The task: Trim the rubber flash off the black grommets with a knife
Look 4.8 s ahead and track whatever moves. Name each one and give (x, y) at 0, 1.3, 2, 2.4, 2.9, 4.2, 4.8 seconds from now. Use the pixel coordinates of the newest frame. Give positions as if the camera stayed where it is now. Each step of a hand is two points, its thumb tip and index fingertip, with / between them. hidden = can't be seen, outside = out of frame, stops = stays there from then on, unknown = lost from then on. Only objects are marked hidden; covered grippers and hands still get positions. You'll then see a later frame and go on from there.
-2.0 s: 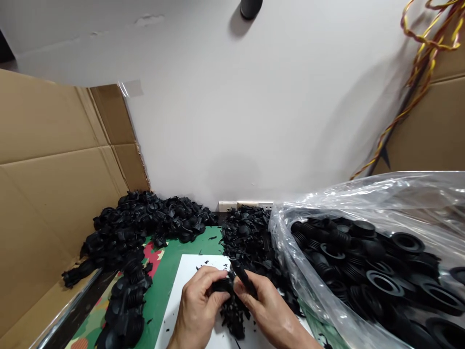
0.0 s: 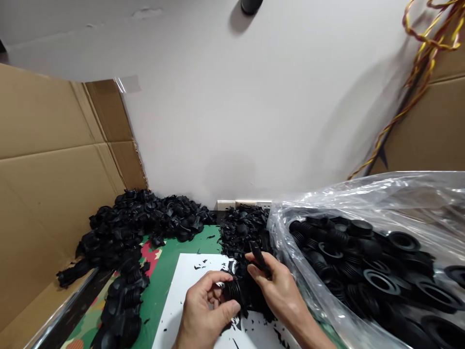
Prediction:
black-handled trimming knife: (260, 260) (267, 275) (241, 286) (277, 247) (267, 264) (258, 273) (253, 275)
black ribbed rubber grommet: (232, 292) (221, 285) (227, 292) (239, 326) (235, 294) (222, 283) (222, 283)
left hand: (235, 302)/(232, 279) (215, 266)/(219, 280) (237, 303)/(237, 298) (241, 319)/(243, 315) (241, 310)/(234, 283) (222, 272)/(229, 279) (219, 273)/(228, 275)
right hand: (250, 264)/(245, 258) (248, 270)/(240, 267) (238, 285)/(239, 300) (264, 256)/(260, 264) (257, 261)/(252, 265) (245, 267)/(251, 285) (238, 274)/(245, 291)

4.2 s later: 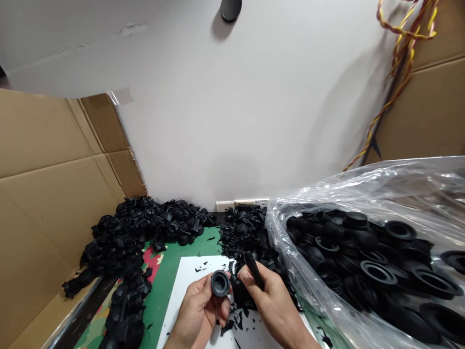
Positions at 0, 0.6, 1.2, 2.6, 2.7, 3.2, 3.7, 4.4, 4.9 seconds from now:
black-handled trimming knife: (254, 271) (249, 275) (249, 275) (260, 273) (257, 270) (248, 286) (253, 276) (260, 269) (257, 270)
left hand: (219, 273)/(227, 279) (217, 274)/(227, 276) (215, 276)/(226, 280) (225, 287)/(219, 268) (226, 290)/(220, 270) (232, 308)/(228, 277) (230, 298)/(225, 280) (217, 278)/(222, 270) (218, 279)/(222, 270)
right hand: (241, 266)/(248, 284) (234, 274)/(242, 291) (236, 275)/(242, 290) (250, 267)/(243, 271) (250, 268)/(241, 261) (235, 282)/(232, 291) (233, 280)/(243, 298) (238, 268)/(239, 283) (234, 271)/(237, 284)

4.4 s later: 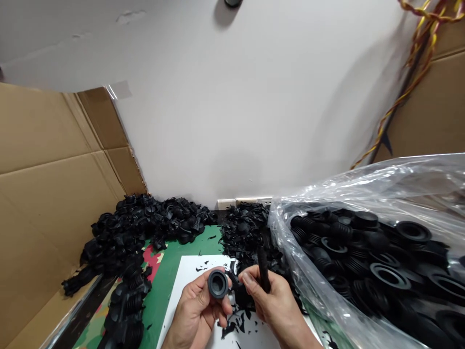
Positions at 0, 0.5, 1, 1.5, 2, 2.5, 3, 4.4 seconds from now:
black-handled trimming knife: (263, 270) (260, 271) (262, 272) (260, 271) (250, 277) (250, 273) (271, 272) (284, 266)
black ribbed rubber grommet: (218, 284) (219, 283) (220, 285) (221, 287) (226, 291) (223, 291) (224, 294) (225, 297)
left hand: (218, 280)/(224, 271) (220, 281)/(223, 272) (221, 281)/(227, 273) (228, 288)/(225, 275) (232, 293)/(228, 285) (228, 290)/(227, 286) (229, 291)/(228, 290) (233, 296)/(232, 295)
right hand: (240, 269)/(241, 285) (236, 272)/(239, 286) (237, 273)/(240, 288) (236, 277)/(238, 289) (230, 285)/(238, 299) (232, 279)/(237, 291) (249, 274)/(245, 272) (257, 262)/(255, 269)

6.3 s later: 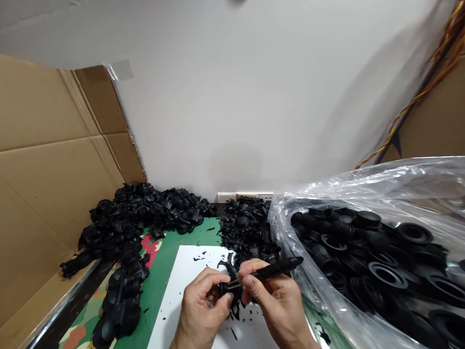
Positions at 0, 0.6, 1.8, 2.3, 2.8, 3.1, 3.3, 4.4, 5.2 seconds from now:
black-handled trimming knife: (269, 271) (269, 284) (240, 278) (252, 267) (252, 268) (250, 267) (250, 268) (270, 267) (262, 288)
black ribbed rubber grommet: (228, 289) (228, 292) (221, 279) (224, 277) (229, 284) (228, 284) (227, 284) (219, 285) (218, 288)
left hand: (227, 293)/(234, 284) (232, 296)/(236, 290) (225, 276)/(222, 271) (228, 286)/(223, 267) (234, 293)/(235, 270) (236, 296)/(234, 271) (232, 290)/(230, 274) (223, 288)/(227, 281) (228, 290)/(229, 286)
right hand: (243, 274)/(241, 278) (247, 275)/(245, 283) (226, 282)/(231, 291) (231, 277)/(239, 286) (234, 270)/(245, 286) (236, 269)/(244, 287) (234, 269)/(244, 288) (243, 269)/(240, 265) (232, 289)/(231, 290)

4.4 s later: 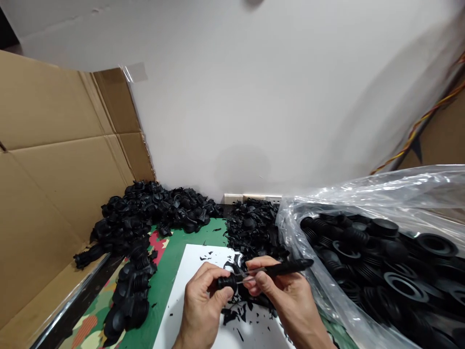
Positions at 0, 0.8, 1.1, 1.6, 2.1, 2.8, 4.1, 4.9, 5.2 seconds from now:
black-handled trimming knife: (280, 269) (271, 288) (286, 274) (285, 276) (276, 295) (293, 268) (261, 261) (255, 266) (257, 271)
black ribbed rubber grommet: (227, 283) (226, 286) (230, 291) (229, 287) (228, 289) (230, 289) (240, 284) (232, 278) (236, 282)
left hand: (231, 286)/(235, 280) (236, 289)/(237, 285) (236, 293)/(238, 288) (233, 291)/(238, 285) (235, 290)/(237, 288) (234, 291)/(236, 288) (244, 302)/(239, 267) (239, 283)/(231, 281) (236, 283)/(234, 267)
right hand: (253, 269)/(248, 265) (241, 288)/(240, 289) (260, 266)/(257, 268) (257, 275)/(253, 278) (244, 293)/(241, 297) (273, 265)/(261, 268) (243, 267)/(252, 292) (238, 272)/(244, 290) (239, 276)/(247, 294)

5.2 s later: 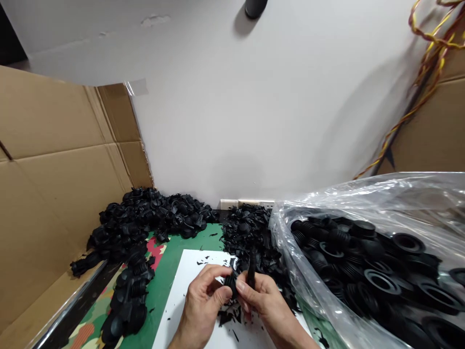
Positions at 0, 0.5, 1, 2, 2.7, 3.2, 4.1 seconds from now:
black-handled trimming knife: (251, 272) (254, 272) (260, 257) (279, 255) (255, 250) (231, 231) (252, 262)
black ribbed rubber grommet: (232, 284) (232, 284) (235, 267) hidden hidden hidden hidden
black rubber grommet with flash: hidden hidden hidden (214, 272) (206, 271) (210, 282) (218, 277)
heap of black rubber scraps: (253, 244) (253, 244) (253, 244) (253, 244) (245, 256) (243, 227) (243, 230)
left hand: (232, 284)/(230, 270) (230, 287)/(229, 277) (205, 260)/(211, 269) (217, 266)/(216, 280) (208, 274)/(213, 267) (211, 268)/(210, 282) (214, 260)/(215, 274)
right hand: (235, 277)/(243, 295) (237, 274)/(247, 293) (244, 256)/(248, 274) (273, 260)/(268, 256) (258, 257)/(251, 240) (233, 237)/(234, 230) (236, 262)/(238, 270)

